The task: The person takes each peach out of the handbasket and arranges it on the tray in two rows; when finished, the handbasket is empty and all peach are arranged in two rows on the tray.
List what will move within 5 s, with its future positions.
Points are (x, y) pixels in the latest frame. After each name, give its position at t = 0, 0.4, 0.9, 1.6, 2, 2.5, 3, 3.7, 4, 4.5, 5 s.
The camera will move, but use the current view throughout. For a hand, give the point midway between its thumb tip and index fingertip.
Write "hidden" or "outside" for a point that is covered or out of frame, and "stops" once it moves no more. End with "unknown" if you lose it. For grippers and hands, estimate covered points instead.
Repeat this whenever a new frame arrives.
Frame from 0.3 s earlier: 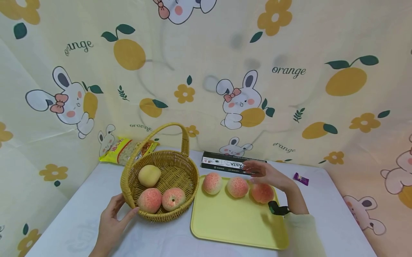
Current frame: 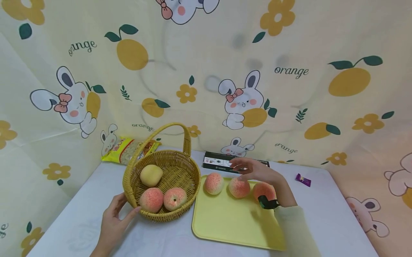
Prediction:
yellow peach with a red blush: (151, 176) (151, 176) (151, 176) (151, 176) (151, 176) (151, 176) (150, 176) (152, 177) (151, 175) (151, 162) (165, 163)
right hand: (237, 170) (215, 168) (188, 166) (166, 159) (157, 159) (152, 162) (151, 170) (152, 173) (152, 170) (154, 158) (170, 159)

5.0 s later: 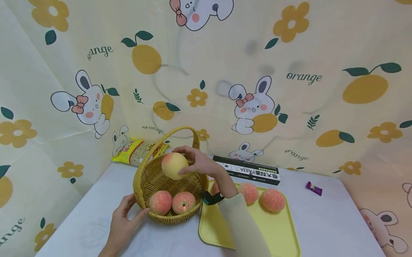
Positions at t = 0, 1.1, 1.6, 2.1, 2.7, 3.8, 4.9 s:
yellow peach with a red blush: (174, 166) (224, 206) (224, 218) (222, 223) (222, 225) (219, 230) (219, 230)
right hand: (179, 162) (227, 203) (227, 214) (225, 220) (226, 222) (219, 202) (171, 179)

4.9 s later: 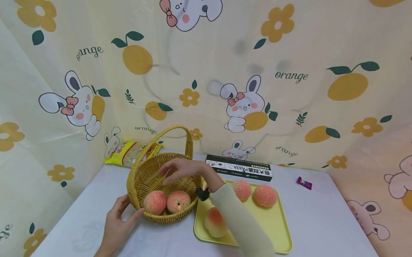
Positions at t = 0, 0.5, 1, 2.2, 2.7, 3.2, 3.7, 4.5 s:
pink speckled peach: (155, 203) (155, 203) (155, 203) (153, 203) (151, 201) (151, 197) (164, 182) (201, 183)
right hand: (165, 179) (157, 186) (156, 193) (155, 200) (152, 198) (152, 193) (165, 180) (203, 179)

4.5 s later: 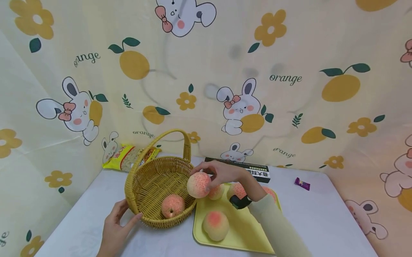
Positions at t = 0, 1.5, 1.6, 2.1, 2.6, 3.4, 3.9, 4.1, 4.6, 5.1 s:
pink speckled peach: (199, 185) (252, 224) (251, 224) (248, 224) (247, 223) stops
right hand: (201, 182) (253, 221) (251, 221) (248, 221) (248, 219) (221, 194) (184, 185) (175, 182) (170, 193) (175, 201)

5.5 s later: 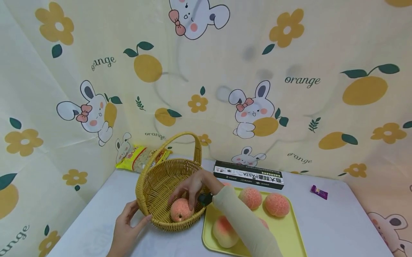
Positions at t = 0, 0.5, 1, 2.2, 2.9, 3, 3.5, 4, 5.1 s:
pink speckled peach with a stem: (182, 211) (178, 212) (176, 210) (227, 190) (275, 207) (278, 209) (287, 223) (285, 232) (282, 232)
right hand: (183, 207) (179, 212) (177, 209) (228, 189) (277, 206) (281, 208) (289, 220) (287, 229) (284, 229)

